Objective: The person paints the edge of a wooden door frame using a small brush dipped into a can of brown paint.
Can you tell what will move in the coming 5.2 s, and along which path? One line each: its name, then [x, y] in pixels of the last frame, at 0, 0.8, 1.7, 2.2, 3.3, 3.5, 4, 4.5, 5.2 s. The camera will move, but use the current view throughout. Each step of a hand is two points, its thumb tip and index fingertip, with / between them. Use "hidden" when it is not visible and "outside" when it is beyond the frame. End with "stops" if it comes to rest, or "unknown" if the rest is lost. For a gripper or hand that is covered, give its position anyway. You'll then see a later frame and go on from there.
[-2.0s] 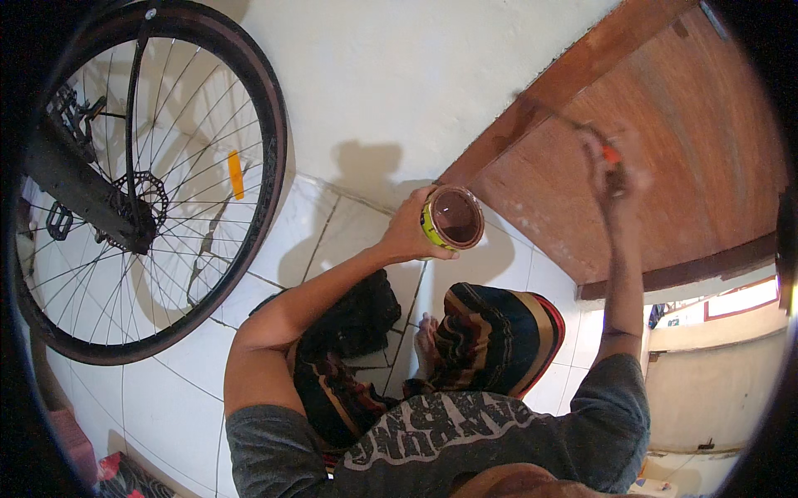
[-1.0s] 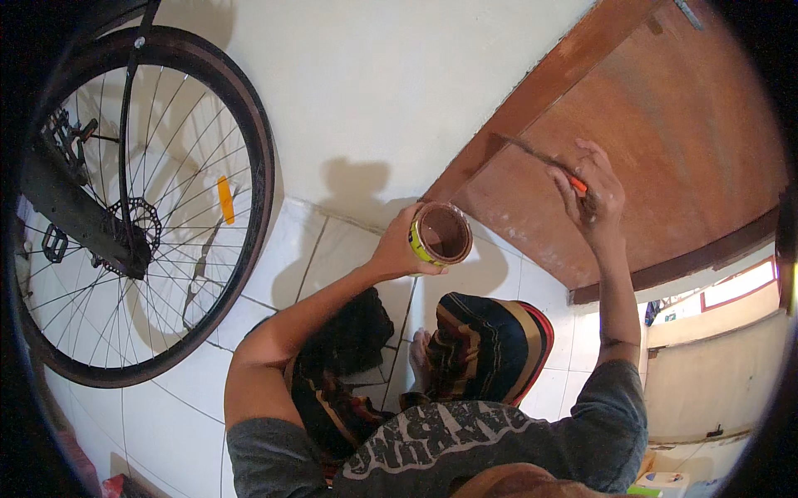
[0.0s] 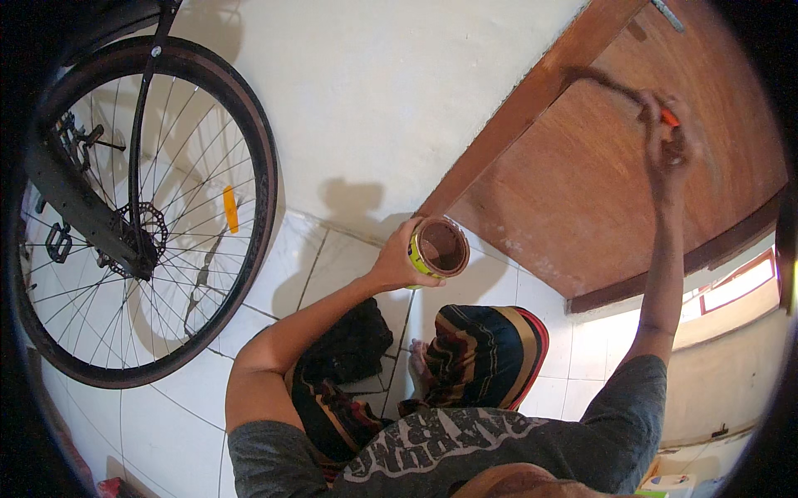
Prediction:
small paintbrush with orange-tipped handle: [626, 91] [670, 50] [629, 78] [604, 82] [528, 158] [574, 118] [535, 147] [542, 127] [638, 68]
right hand: [635, 109]/[644, 98] [684, 70]/[688, 59] [629, 99]/[634, 84] [613, 99]/[617, 91] [550, 160]/[554, 149] [586, 129]/[593, 120] [548, 155]/[553, 148] [558, 135]/[564, 126] [659, 80]/[661, 67]

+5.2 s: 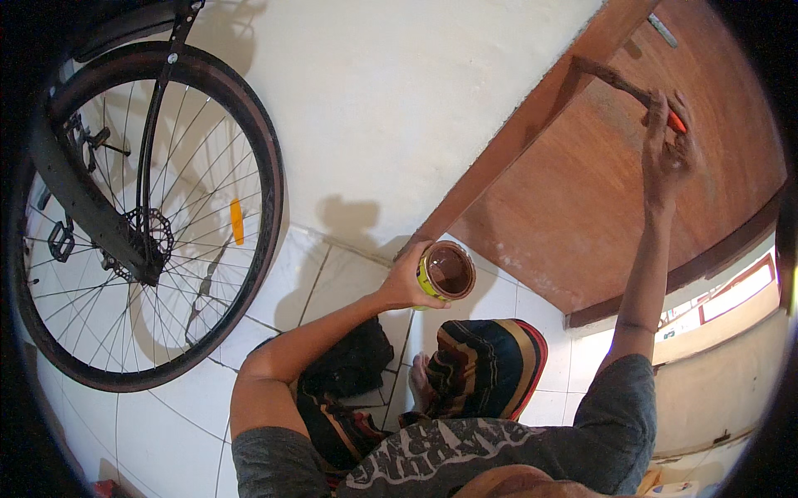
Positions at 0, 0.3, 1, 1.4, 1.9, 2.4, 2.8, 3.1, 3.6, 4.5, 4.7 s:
small paintbrush with orange-tipped handle: [631, 88] [618, 96] [615, 115] [608, 104] [549, 146] [544, 180] [656, 58] [601, 100] [690, 27] [662, 27] [644, 75]
right hand: [651, 99]/[652, 87] [642, 97]/[642, 89] [623, 121]/[625, 115] [611, 120]/[614, 109] [563, 154]/[563, 143] [554, 178]/[553, 166] [670, 74]/[671, 60] [606, 114]/[606, 105] [698, 37]/[701, 29] [674, 46]/[675, 35] [650, 73]/[650, 55]

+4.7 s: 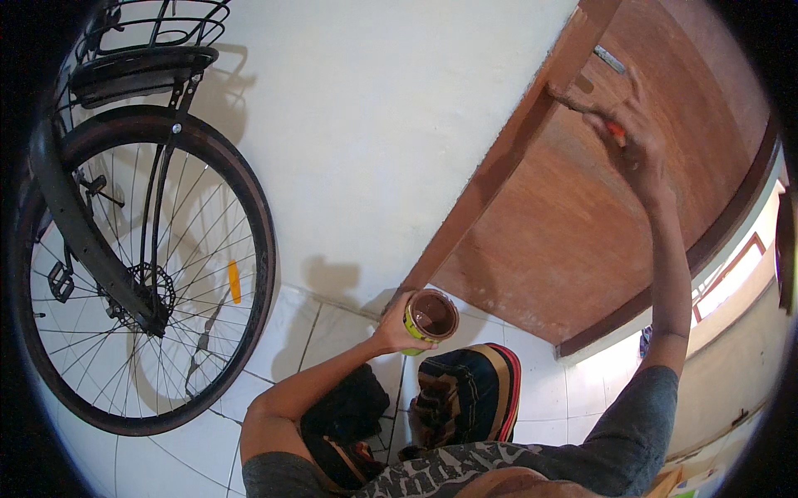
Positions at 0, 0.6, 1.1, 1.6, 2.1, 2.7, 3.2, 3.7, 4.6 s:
yellow-green can of brown paint: [429, 319] [429, 319] [430, 320] [426, 316] [417, 306] [404, 303] [431, 285] [478, 239] [509, 202]
small paintbrush with orange-tipped handle: [586, 110] [586, 58] [659, 38] [603, 174] [445, 301] [442, 279] [492, 279] [562, 227] [604, 185]
left hand: [431, 345]/[421, 293] [431, 346]/[419, 293] [434, 347]/[421, 293] [432, 343]/[418, 290] [426, 340]/[410, 278] [409, 335]/[399, 271] [445, 325]/[422, 249] [496, 282]/[465, 203] [526, 239]/[494, 162]
right hand: [591, 106]/[589, 89] [599, 60]/[596, 44] [690, 59]/[682, 57] [644, 183]/[637, 172] [465, 308]/[455, 295] [450, 284]/[447, 270] [499, 304]/[495, 273] [571, 237]/[572, 228] [627, 189]/[617, 187]

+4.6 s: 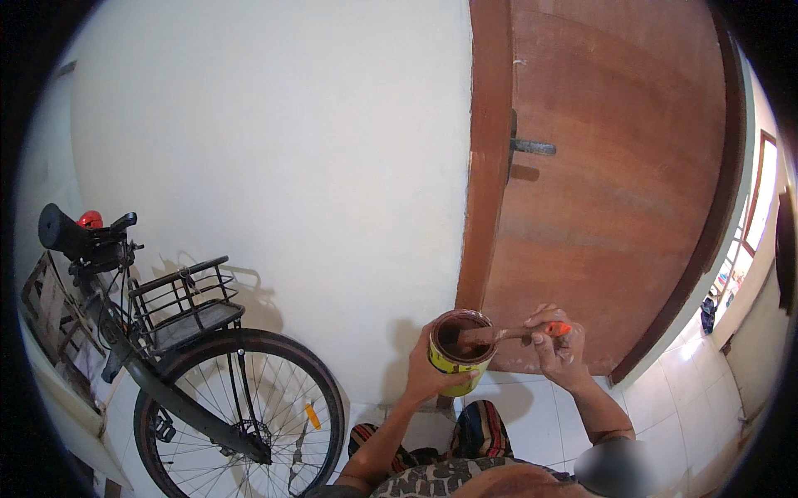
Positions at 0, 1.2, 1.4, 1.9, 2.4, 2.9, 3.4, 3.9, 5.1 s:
yellow-green can of brown paint: [461, 350] [470, 329] [467, 306] [464, 258] [440, 315] [433, 340] [431, 349] [431, 353] [428, 360]
small paintbrush with orange-tipped handle: [514, 332] [536, 289] [540, 265] [543, 180] [518, 183] [515, 182] [513, 185] [513, 190] [500, 233]
left hand: [477, 373]/[447, 320] [479, 344]/[457, 291] [481, 321]/[455, 266] [483, 264]/[452, 224] [458, 327]/[426, 281] [449, 357]/[419, 311] [446, 365]/[417, 318] [447, 368]/[417, 321] [444, 376]/[414, 328]
right hand: [534, 329]/[532, 323] [567, 281]/[560, 281] [579, 260]/[569, 254] [572, 195]/[571, 180] [535, 200]/[540, 186] [530, 199]/[536, 187] [529, 202]/[534, 190] [527, 206]/[531, 195] [511, 244]/[512, 240]

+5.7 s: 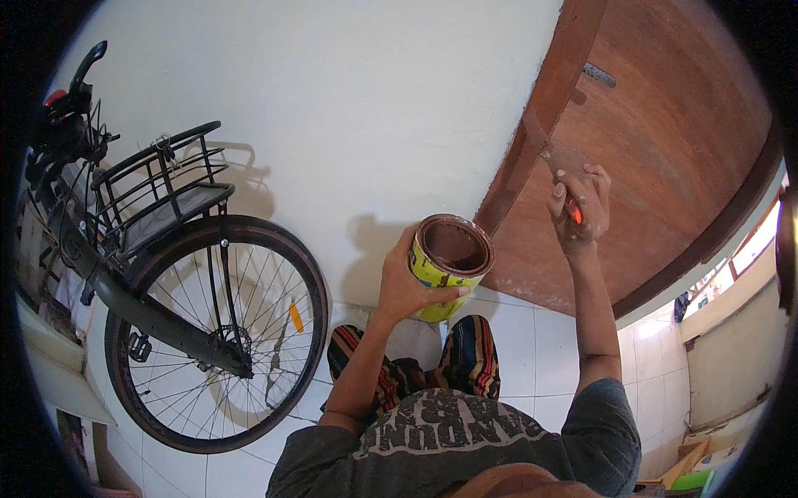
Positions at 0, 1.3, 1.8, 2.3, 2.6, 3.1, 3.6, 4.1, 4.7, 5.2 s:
yellow-green can of brown paint: [449, 264] [446, 272] [446, 273] [445, 275] [444, 277] [442, 280] [440, 280] [433, 283] [420, 299] [401, 304]
small paintbrush with orange-tipped handle: [552, 162] [547, 179] [543, 190] [528, 213] [529, 201] [520, 216] [525, 209] [522, 247] [528, 264] [528, 254]
left hand: [466, 289]/[436, 229] [464, 298]/[433, 238] [463, 299]/[431, 239] [462, 300]/[430, 241] [462, 302]/[431, 242] [458, 306]/[430, 247] [458, 307]/[429, 248] [450, 308]/[423, 252] [433, 332]/[402, 278] [411, 334]/[375, 279]
right hand: [557, 176]/[559, 172] [556, 196]/[554, 189] [551, 205]/[548, 198] [536, 219]/[534, 214] [538, 215]/[537, 209] [523, 230]/[525, 225] [530, 225]/[529, 219] [533, 256]/[534, 245] [530, 275]/[534, 263] [533, 260]/[538, 252]

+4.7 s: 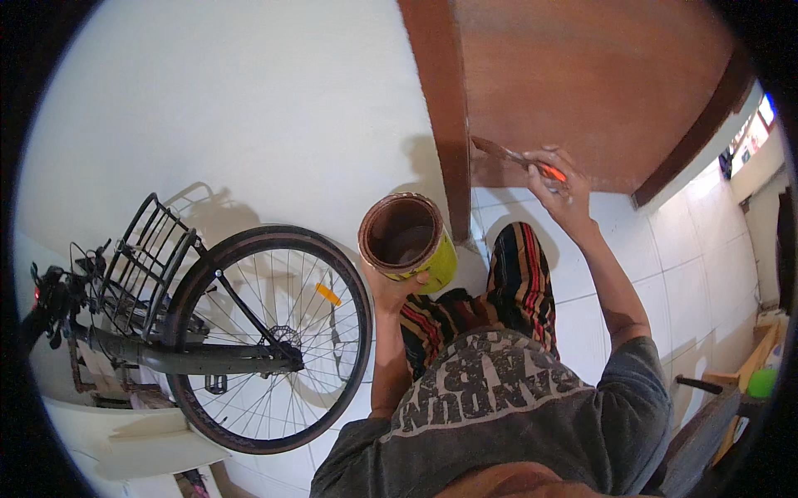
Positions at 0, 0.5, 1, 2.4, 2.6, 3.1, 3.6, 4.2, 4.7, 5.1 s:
yellow-green can of brown paint: [408, 243] [396, 252] [413, 243] [423, 240] [424, 240] [421, 238] [432, 241] [439, 245] [442, 242] [448, 243]
small paintbrush with orange-tipped handle: [520, 159] [516, 146] outside outside outside outside outside hidden [469, 30] hidden
left hand: [429, 276]/[386, 227] [413, 282]/[364, 237] [430, 274]/[387, 227] [445, 270]/[404, 214] [447, 270]/[406, 213] [444, 270]/[400, 214] [450, 275]/[407, 216] [457, 282]/[413, 218] [463, 277]/[419, 211] [468, 274]/[428, 210]
right hand: [527, 172]/[526, 156] [525, 153]/[528, 140] [550, 5]/outside outside outside outside [518, 28]/[479, 13] unknown

